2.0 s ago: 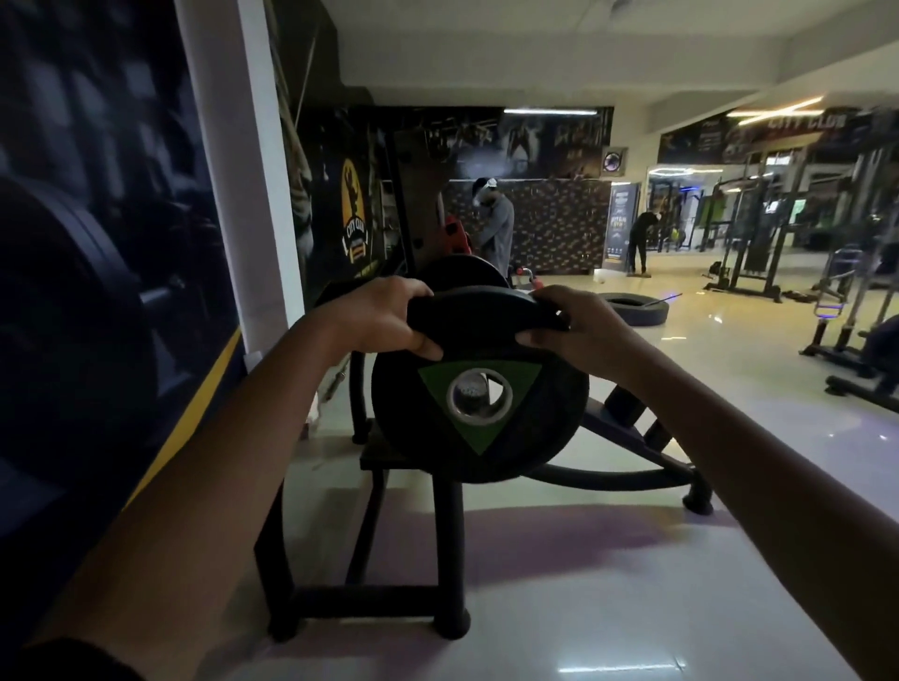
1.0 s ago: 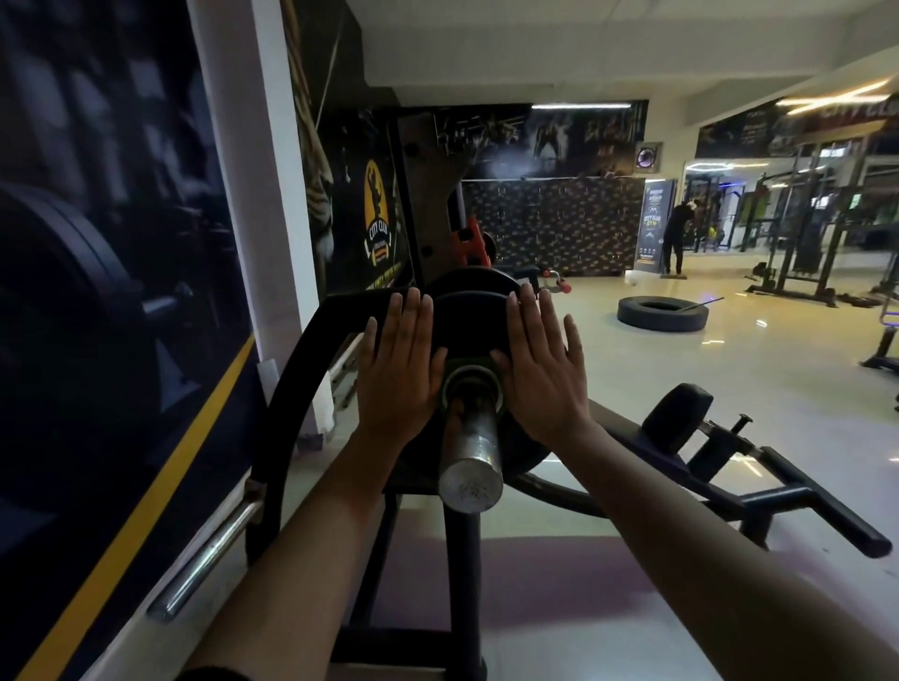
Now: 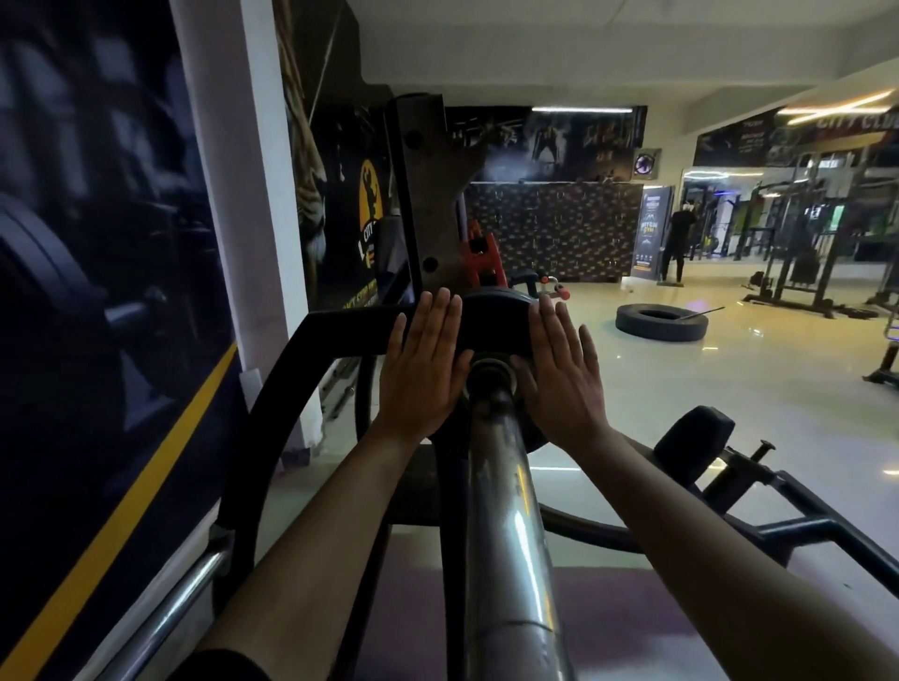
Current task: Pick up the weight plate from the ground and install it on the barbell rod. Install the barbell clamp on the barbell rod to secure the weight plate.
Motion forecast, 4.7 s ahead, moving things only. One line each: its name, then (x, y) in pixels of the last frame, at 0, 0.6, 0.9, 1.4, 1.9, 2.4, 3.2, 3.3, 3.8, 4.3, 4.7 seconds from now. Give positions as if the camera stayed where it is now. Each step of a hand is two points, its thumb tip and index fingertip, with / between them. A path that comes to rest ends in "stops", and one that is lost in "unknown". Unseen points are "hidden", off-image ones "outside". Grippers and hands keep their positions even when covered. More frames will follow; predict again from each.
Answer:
red barbell clamp: (482, 261) (482, 261) (482, 261) (482, 261) (482, 261) (482, 261) (482, 261) (482, 261) (485, 263) (540, 234) (619, 296)
left hand: (464, 346)/(450, 299) (448, 527)/(405, 403) unknown
right hand: (518, 355)/(538, 307) (614, 509)/(631, 382) outside/(862, 637) unknown

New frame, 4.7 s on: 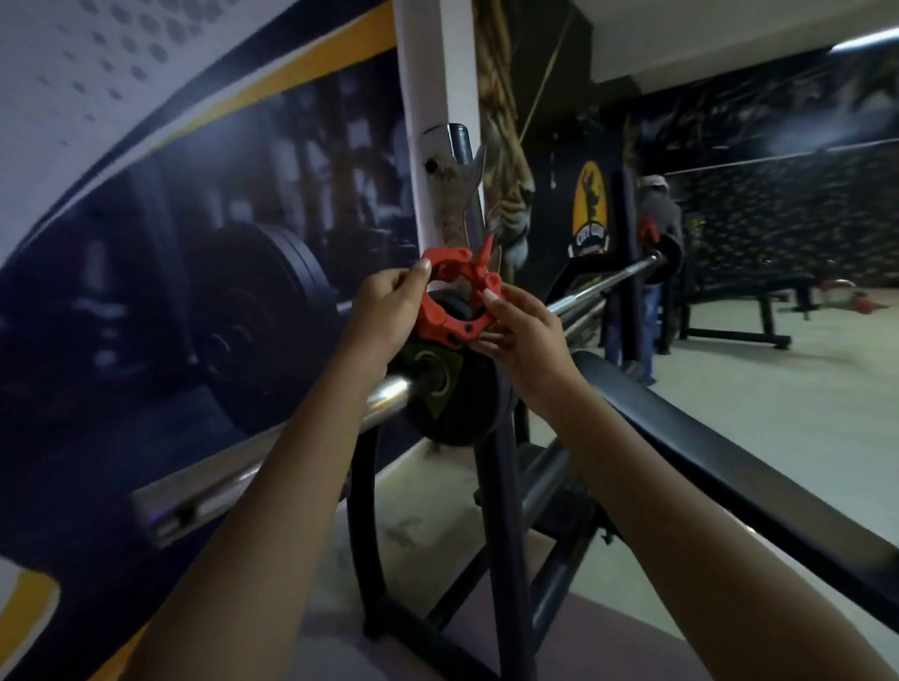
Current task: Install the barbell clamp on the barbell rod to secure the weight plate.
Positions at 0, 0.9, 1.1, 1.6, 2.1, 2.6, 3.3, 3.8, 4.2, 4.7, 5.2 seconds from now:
red barbell clamp: (455, 296) (37, 607) (55, 583) (169, 506) (347, 404) (411, 375) stops
left hand: (427, 256)/(427, 297) (11, 545)/(64, 526) (34, 530)/(84, 502) (164, 469)/(182, 459) (332, 393)/(351, 384) (396, 363)/(412, 353) (405, 355)/(418, 344) (400, 357)/(412, 346) (401, 343)/(399, 302) (407, 348)/(408, 308) (396, 350)/(398, 307)
right hand: (483, 296)/(479, 287) (87, 598)/(87, 592) (84, 586)/(83, 574) (185, 511)/(239, 472) (362, 414)/(364, 403) (424, 379)/(436, 373) (428, 413)/(444, 335) (422, 421)/(464, 365) (419, 415)/(464, 382) (406, 401)/(447, 407) (445, 410)/(468, 370)

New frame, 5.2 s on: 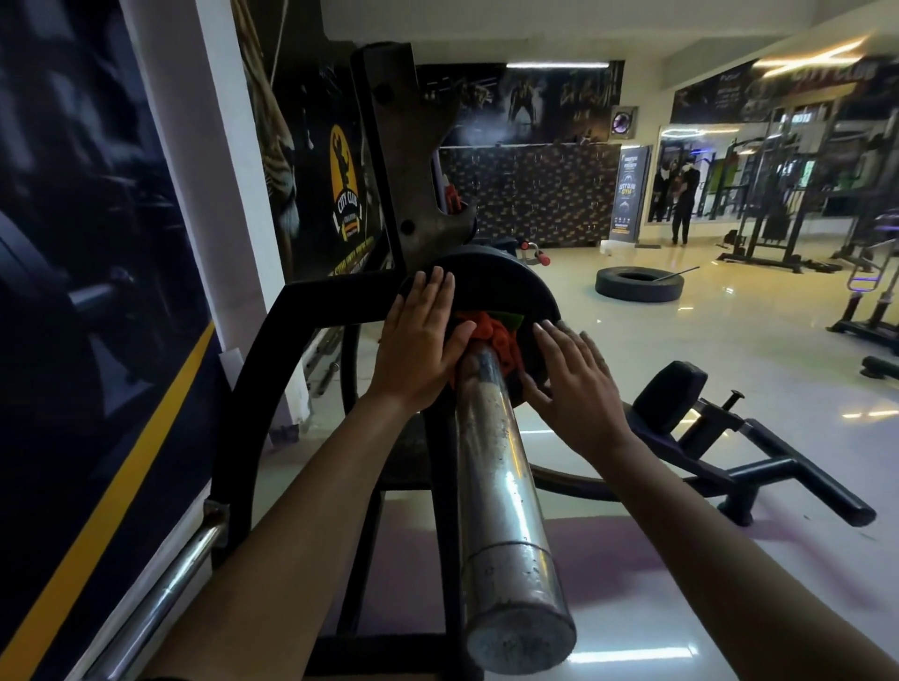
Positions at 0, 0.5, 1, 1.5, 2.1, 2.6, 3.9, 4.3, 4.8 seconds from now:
left hand: (468, 320)/(447, 269) (460, 321)/(441, 256) (512, 375)/(475, 260) outside outside outside outside outside outside/(885, 327)
right hand: (523, 376)/(541, 329) (514, 324)/(536, 270) (605, 380)/(636, 293) outside outside outside outside outside outside

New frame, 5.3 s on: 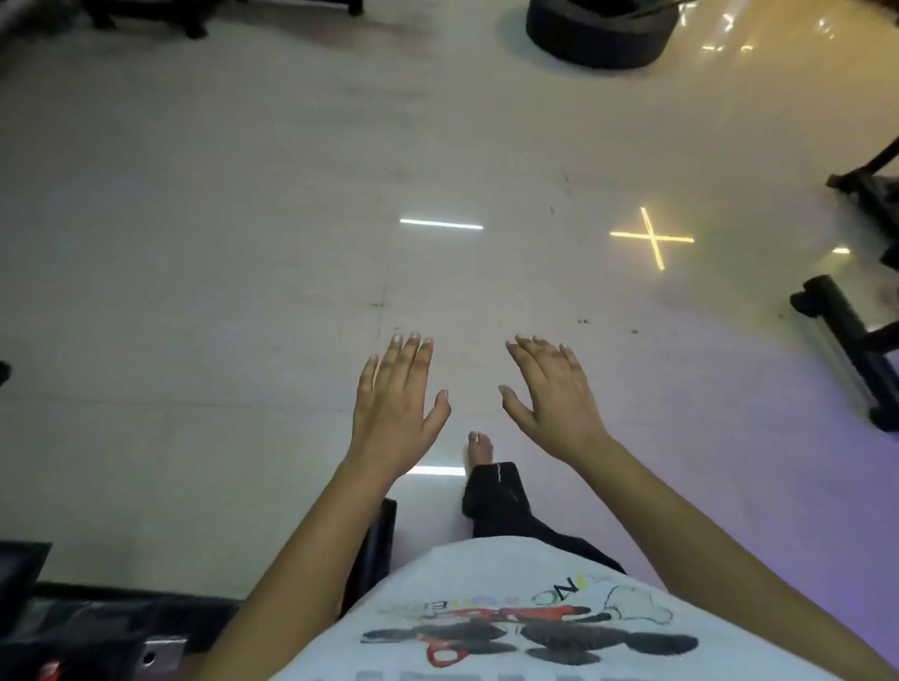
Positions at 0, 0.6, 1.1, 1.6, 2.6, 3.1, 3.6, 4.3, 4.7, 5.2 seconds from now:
left hand: (440, 390)/(424, 340) (329, 171)/(299, 145) (191, 80)/(158, 59) outside outside outside outside outside outside outside
right hand: (509, 388)/(516, 345) (375, 162)/(364, 137) (229, 72)/(213, 50) outside outside outside outside outside outside outside

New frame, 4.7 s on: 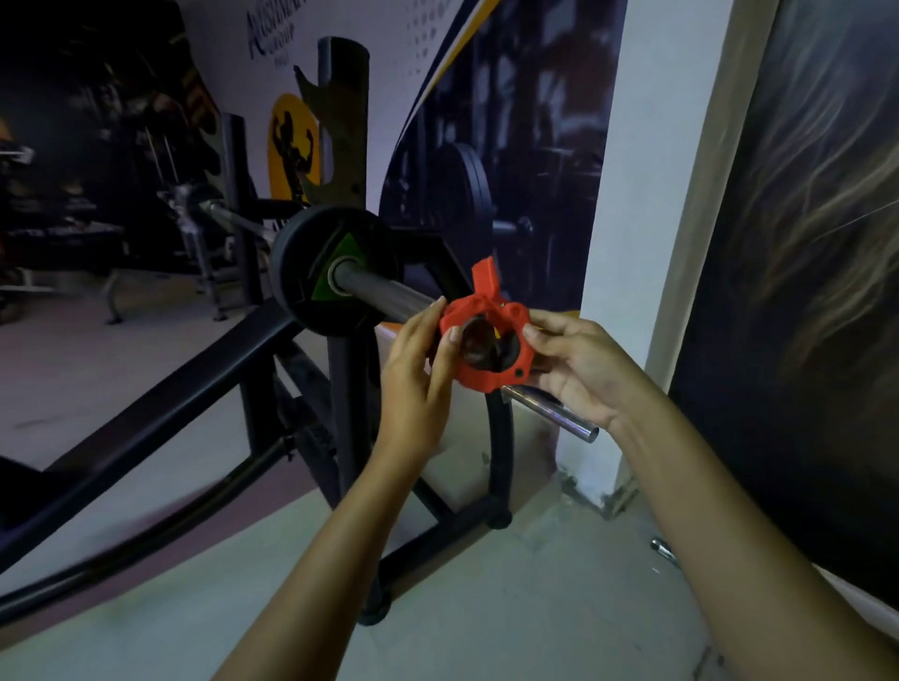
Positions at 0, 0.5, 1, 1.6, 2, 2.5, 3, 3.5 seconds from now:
red barbell clamp: (486, 341) (450, 323) (374, 279) (363, 267) stops
left hand: (454, 330)/(448, 299) (428, 320)/(423, 293) (356, 276)/(350, 262) (344, 271)/(337, 257) stops
right hand: (519, 332)/(495, 316) (485, 320)/(478, 296) (405, 285)/(407, 270) (360, 230)/(378, 254) (354, 226)/(367, 247) (381, 255)/(375, 237) (375, 270)/(388, 254) (388, 297)/(390, 259)

